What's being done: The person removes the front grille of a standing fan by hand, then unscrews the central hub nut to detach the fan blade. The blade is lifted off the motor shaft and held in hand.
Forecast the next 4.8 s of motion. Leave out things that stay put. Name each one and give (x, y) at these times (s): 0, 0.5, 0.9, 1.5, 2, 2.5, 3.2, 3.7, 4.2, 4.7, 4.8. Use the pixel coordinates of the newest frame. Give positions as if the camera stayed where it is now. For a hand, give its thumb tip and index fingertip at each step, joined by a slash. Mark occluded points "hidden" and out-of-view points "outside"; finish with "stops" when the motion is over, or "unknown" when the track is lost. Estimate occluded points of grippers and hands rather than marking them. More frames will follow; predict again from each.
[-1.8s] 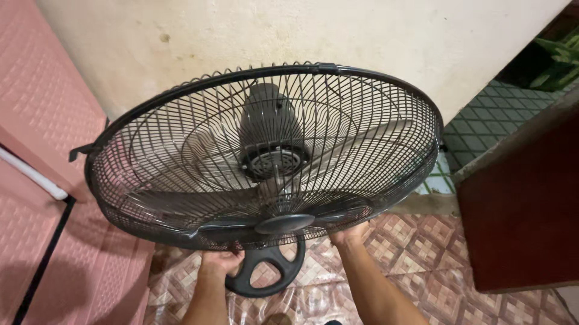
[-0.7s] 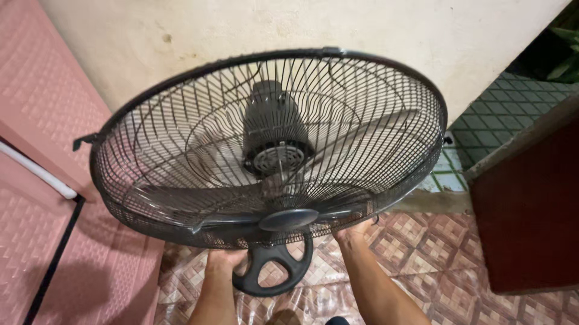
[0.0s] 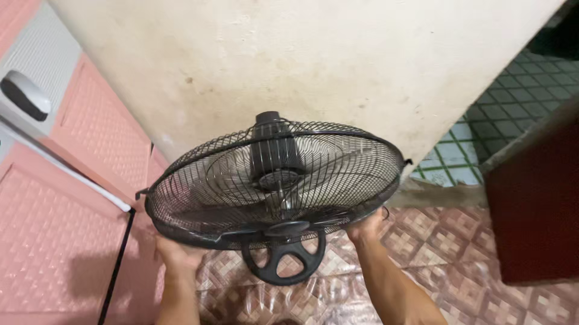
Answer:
left hand: (158, 222)/(187, 205) (143, 214)/(185, 206) (140, 220)/(181, 213) (138, 229)/(183, 222) (135, 222)/(160, 208) (125, 199)/(144, 195) (129, 205)/(132, 197) (136, 209)/(135, 210) (127, 217)/(137, 214) (133, 217)/(150, 206) (136, 216)/(151, 208)
right hand: (380, 200)/(361, 188) (396, 188)/(367, 187) (398, 190)/(370, 193) (396, 193)/(369, 195) (397, 196)/(373, 194) (404, 190)/(377, 186) (401, 187)/(376, 188) (400, 188)/(378, 188) (398, 184)/(375, 188) (402, 182)/(376, 186) (402, 182)/(377, 186)

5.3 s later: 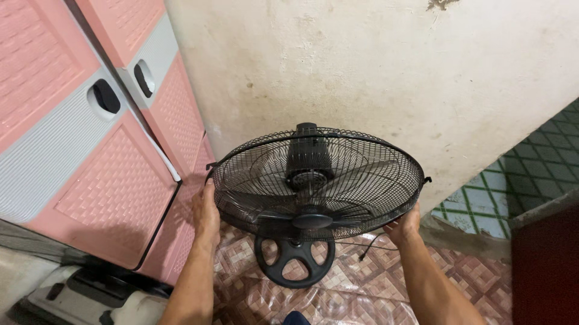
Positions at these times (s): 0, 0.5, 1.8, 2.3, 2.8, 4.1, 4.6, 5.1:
left hand: (208, 180)/(215, 184) (206, 184)/(218, 195) (204, 187)/(204, 195) (198, 191)/(212, 191) (200, 194)/(206, 198) (205, 203)/(207, 204) (210, 203)/(215, 203) (211, 210)/(214, 211)
right hand: (417, 197)/(395, 200) (418, 196)/(397, 198) (416, 200)/(398, 200) (416, 199)/(399, 202) (418, 201)/(400, 200) (420, 197)/(403, 198) (422, 199)/(406, 199) (424, 197)/(410, 199)

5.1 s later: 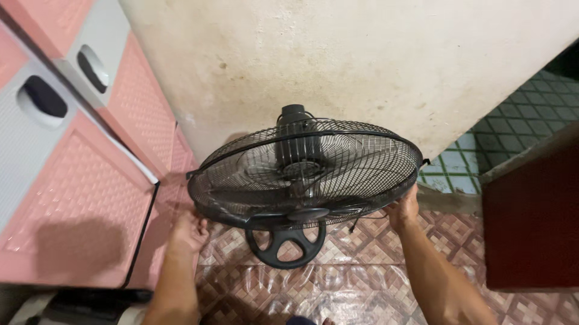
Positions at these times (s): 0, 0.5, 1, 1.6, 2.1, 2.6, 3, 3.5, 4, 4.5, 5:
black wire front fan grille: (306, 190) (296, 186) (296, 184) (295, 181) (292, 183) (293, 186) (293, 191) (285, 202) (274, 207) (272, 214) (279, 223)
left hand: (193, 212)/(196, 213) (245, 221)/(259, 220) (253, 212)/(264, 207) (276, 217)/(277, 213) (234, 205)/(254, 198) (222, 221)/(249, 219) (206, 219)/(224, 205) (159, 224)/(189, 212) (130, 246)/(162, 235) (103, 290)/(156, 257) outside/(156, 295)
right hand: (415, 180)/(399, 182) (410, 174)/(390, 175) (410, 175)/(393, 173) (411, 177)/(395, 174) (411, 175)/(396, 173) (411, 167)/(396, 172) (413, 176)/(397, 179) (407, 194)/(389, 192) (396, 196)/(378, 196) (397, 188)/(375, 189) (404, 181)/(376, 180)

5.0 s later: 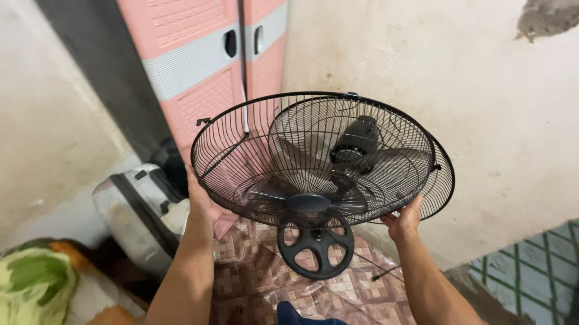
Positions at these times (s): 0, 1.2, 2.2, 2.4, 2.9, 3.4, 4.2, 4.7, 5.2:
black wire front fan grille: (309, 169) (171, 265) outside outside (33, 227) (33, 230) (38, 233) (43, 232) (43, 232)
left hand: (186, 168)/(218, 170) outside/(24, 269) outside outside outside (2, 309)/outside (2, 302)/outside (84, 227)/(49, 220) (176, 179)/(154, 161)
right hand: (421, 192)/(401, 191) (297, 179)/(280, 176) (145, 201)/(144, 217) (140, 214)/(136, 217) (148, 209)/(143, 203) (144, 210)/(142, 208) (144, 209)/(161, 208) (164, 179)/(180, 163) (229, 167)/(245, 152)

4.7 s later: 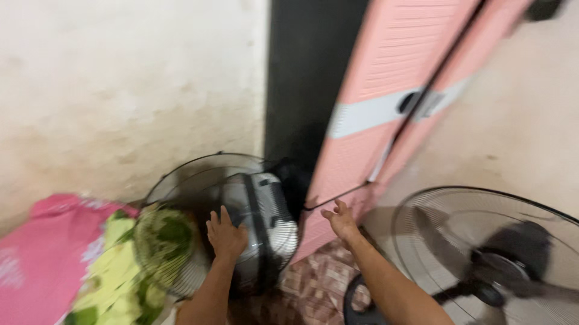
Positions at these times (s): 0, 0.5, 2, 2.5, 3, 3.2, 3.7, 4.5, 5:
black standing fan: (505, 266) (505, 266) (505, 266) (484, 247) (490, 254) stops
translucent grey fan blade: (491, 284) (491, 284) (491, 284) (489, 261) (494, 266) stops
dark round hub nut: (489, 296) (489, 296) (489, 296) (489, 296) (489, 296) (481, 279) (481, 277) stops
left hand: (243, 225)/(221, 206) (343, 222)/(327, 193) (474, 260)/(487, 239) (477, 262)/(492, 245) (482, 264)/(493, 247) (486, 261)/(494, 249) (481, 262)/(499, 248) stops
right hand: (323, 210)/(336, 198) (410, 238)/(425, 225) (523, 321)/(528, 321) (509, 311)/(507, 310) (496, 291)/(491, 292) (493, 278)/(485, 286) (488, 270)/(483, 286) (490, 269)/(481, 284) (496, 270)/(480, 280)

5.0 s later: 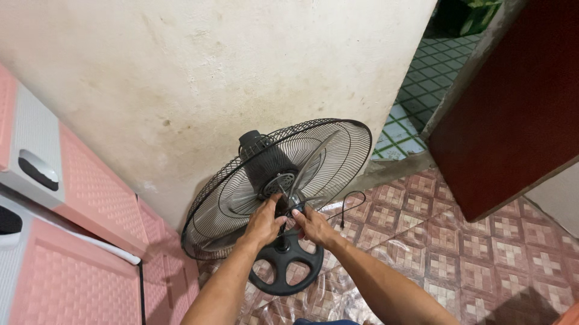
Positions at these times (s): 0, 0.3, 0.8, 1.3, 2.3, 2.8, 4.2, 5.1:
right hand: (294, 209)/(298, 219) (299, 207)/(298, 219) (306, 207)/(303, 210) (306, 206)/(302, 211) (309, 204)/(302, 217) (304, 206)/(302, 221) (300, 212)/(303, 217) (307, 207)/(294, 217)

